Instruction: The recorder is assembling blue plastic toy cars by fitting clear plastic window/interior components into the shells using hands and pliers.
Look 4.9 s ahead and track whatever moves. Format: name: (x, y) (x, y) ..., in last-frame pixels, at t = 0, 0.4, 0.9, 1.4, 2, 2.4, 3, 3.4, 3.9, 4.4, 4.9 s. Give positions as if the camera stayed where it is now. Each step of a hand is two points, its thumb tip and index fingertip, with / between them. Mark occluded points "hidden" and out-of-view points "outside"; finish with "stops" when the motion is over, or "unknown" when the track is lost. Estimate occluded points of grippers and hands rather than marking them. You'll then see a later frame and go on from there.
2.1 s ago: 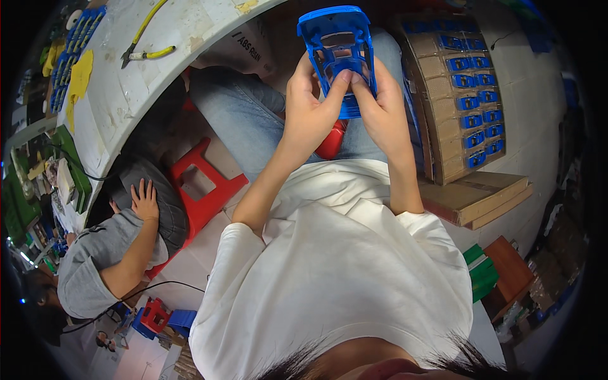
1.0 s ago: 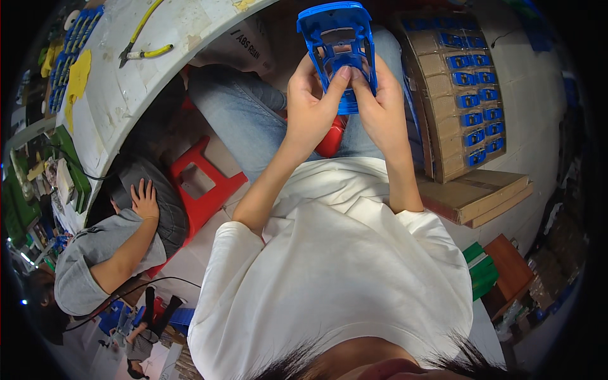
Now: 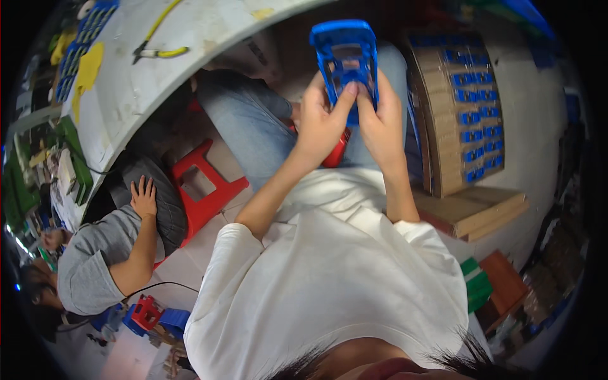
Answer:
yellow-handled cutting pliers: (152, 44) (152, 44) (184, 20) outside (150, 16) (155, 30) (158, 42) (154, 41) (161, 1) (167, 36) (160, 43)
blue toy car shell: (348, 66) (131, 90) (123, 81) (123, 79) (103, 85) (117, 81) (123, 80) (122, 86) (106, 83) (89, 124) (80, 104)
left hand: (353, 83)/(352, 67) (169, 85)/(166, 84) (146, 84)/(143, 79) (158, 69)/(148, 61) (156, 70)/(137, 58) (175, 81)/(151, 55) (179, 77)/(157, 53) (179, 78)/(157, 54) (171, 76)/(141, 60) (108, 121)/(105, 132) outside
right hand: (359, 83)/(352, 69) (167, 75)/(172, 19) (202, 20)/(201, 4) (173, 6)/(176, 8) (139, 34)/(143, 35) (145, 52)/(148, 53) (150, 65)/(150, 62) (145, 63)/(149, 62) (139, 14)/(142, 18) (153, 59)/(166, 30) (336, 61)/(338, 59)

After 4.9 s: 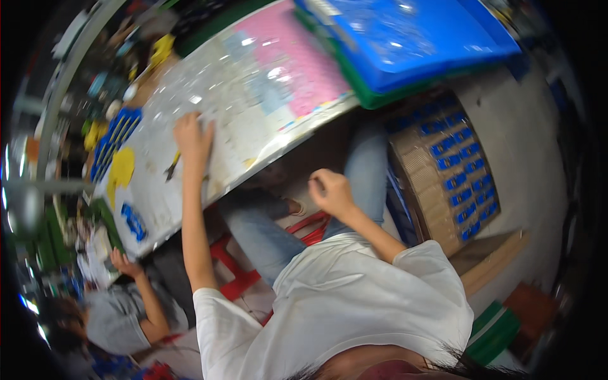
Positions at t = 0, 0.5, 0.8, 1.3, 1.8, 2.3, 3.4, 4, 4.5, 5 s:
blue toy car shell: (443, 146) (443, 146) (443, 146) (423, 129) (342, 184) (329, 172) (293, 171) (286, 176) (274, 186) (270, 178)
clear plastic window insert: hidden hidden hidden (220, 164) (239, 145) (291, 177) (301, 177) (303, 176) (293, 191) (283, 177)
left hand: (208, 121)/(200, 115) (158, 121)/(161, 120) (241, 146)/(241, 138) (225, 158)/(223, 153) (267, 147)/(244, 138) (288, 200)/(288, 183) (293, 205)/(300, 194) (317, 210)/(298, 181) (275, 178)/(254, 168) (272, 169)/(266, 167)
right hand: (313, 182)/(314, 180) (408, 131)/(414, 129) (405, 131)/(415, 126) (425, 129)/(435, 131) (353, 171)/(334, 188) (359, 145)/(322, 171) (326, 141)/(297, 143) (322, 149)/(296, 145) (313, 156)/(285, 162) (283, 173)/(279, 165)

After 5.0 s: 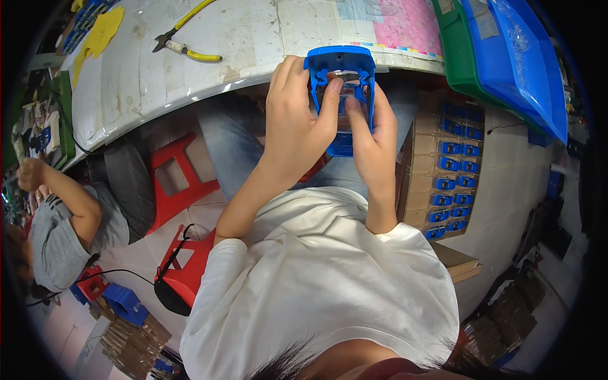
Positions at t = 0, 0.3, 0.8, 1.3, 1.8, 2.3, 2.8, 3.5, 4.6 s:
blue toy car shell: (342, 99) (343, 98) (342, 93) (334, 90) (340, 90) (167, 91) (123, 67) (97, 90) (97, 90)
blue toy car shell: (449, 164) (449, 164) (449, 164) (449, 164) (449, 164) (449, 164) (449, 164) (467, 163) (360, 152)
left hand: (335, 85)/(325, 78) (337, 85)/(329, 80) (335, 78)/(330, 71) (329, 77)/(326, 71) (340, 88)/(324, 67) (169, 82)/(149, 72) (116, 66)/(101, 72) (174, 11)/(173, 5) (308, 96)/(306, 81)
right hand: (346, 98)/(343, 85) (350, 89)/(344, 79) (350, 84)/(345, 77) (345, 104)/(339, 84) (344, 103)/(339, 76) (373, 153)/(368, 142) (443, 178)/(453, 179) (461, 159)/(470, 170) (384, 133)/(342, 151)

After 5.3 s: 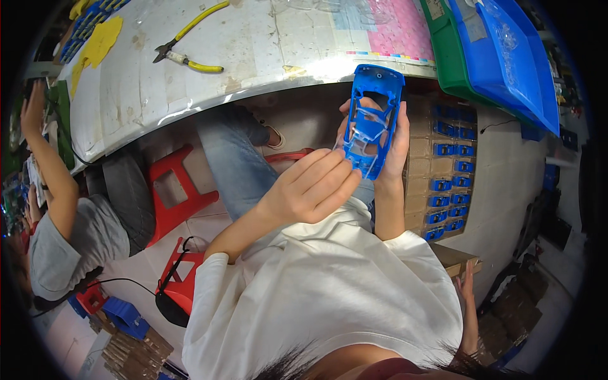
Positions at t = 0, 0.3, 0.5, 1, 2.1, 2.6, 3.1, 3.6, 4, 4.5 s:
blue toy car shell: (372, 122) (365, 119) (359, 118) (352, 117) (340, 125) (335, 126) (336, 124) (336, 121) (320, 106) (328, 104)
clear plastic window insert: (362, 139) (357, 133) (357, 132) (354, 130) (338, 132) (334, 133) (335, 130) (335, 129) (326, 114) (330, 108)
left hand: (342, 179)/(353, 173) (338, 166)/(352, 162) (343, 166)/(356, 156) (348, 163)/(356, 150) (333, 113)/(322, 98) (337, 109)/(328, 95) (336, 109)/(330, 98) (332, 112)/(333, 94) (320, 90)/(312, 83) (333, 121)/(329, 96)
right hand: (402, 103)/(353, 101) (401, 103)/(350, 97) (397, 104)/(353, 95) (391, 100)/(355, 90) (339, 115)/(338, 104) (342, 114)/(343, 114) (344, 112)/(343, 101) (344, 114)/(344, 94) (327, 129)/(325, 116) (336, 120)/(334, 117)

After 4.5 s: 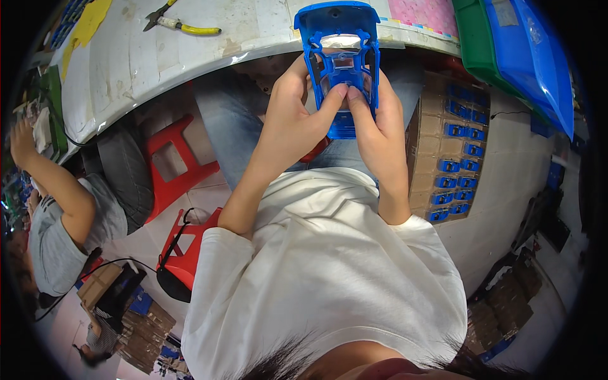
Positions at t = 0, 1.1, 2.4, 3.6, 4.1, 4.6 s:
yellow-handled cutting pliers: (171, 17) (187, 4) outside outside outside (170, 11)
blue toy car shell: (342, 68) (99, 79) (142, 49) (158, 41) (88, 87) (58, 86)
clear plastic window insert: (343, 74) (119, 78) (191, 37) (205, 32) hidden hidden
left hand: (347, 89)/(343, 60) (133, 78)/(100, 78) (204, 60)/(183, 60) (220, 61)/(195, 60) (106, 93)/(101, 101) outside
right hand: (350, 89)/(348, 84) (205, 29)/outside outside outside (190, 5)/outside (211, 71)/(220, 32)

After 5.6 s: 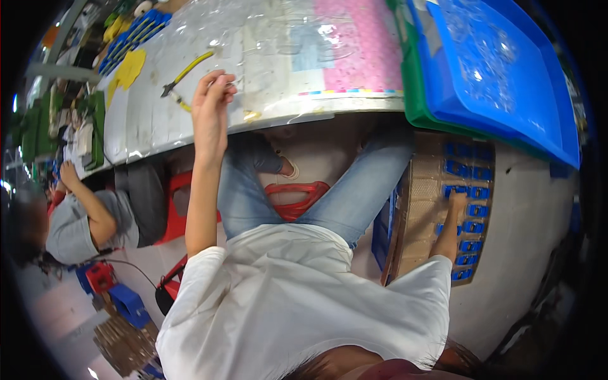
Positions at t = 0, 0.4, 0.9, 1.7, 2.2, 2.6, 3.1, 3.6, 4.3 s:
blue toy car shell: (456, 192) (462, 190) (379, 188) (345, 163) (323, 143) (315, 140) (302, 142) (299, 145) (276, 140)
clear plastic window insert: (230, 84) (259, 86) (262, 74) (296, 143) (291, 158) (289, 162) (277, 168) (282, 161) (275, 156)
left hand: (220, 78)/(224, 70) (249, 104)/(253, 96) (268, 88)/(263, 73) (287, 173)/(288, 166) (277, 191)/(277, 193) (274, 193)/(275, 190) (263, 197)/(261, 195) (272, 189)/(276, 186) (242, 145)/(223, 132)
right hand: (453, 188)/(463, 194) (461, 189)/(477, 191) (387, 179)/(370, 165) (377, 147)/(325, 158) (357, 122)/(312, 122) (346, 122)/(308, 118) (336, 120)/(295, 117) (329, 128)/(295, 123) (302, 118)/(278, 112)

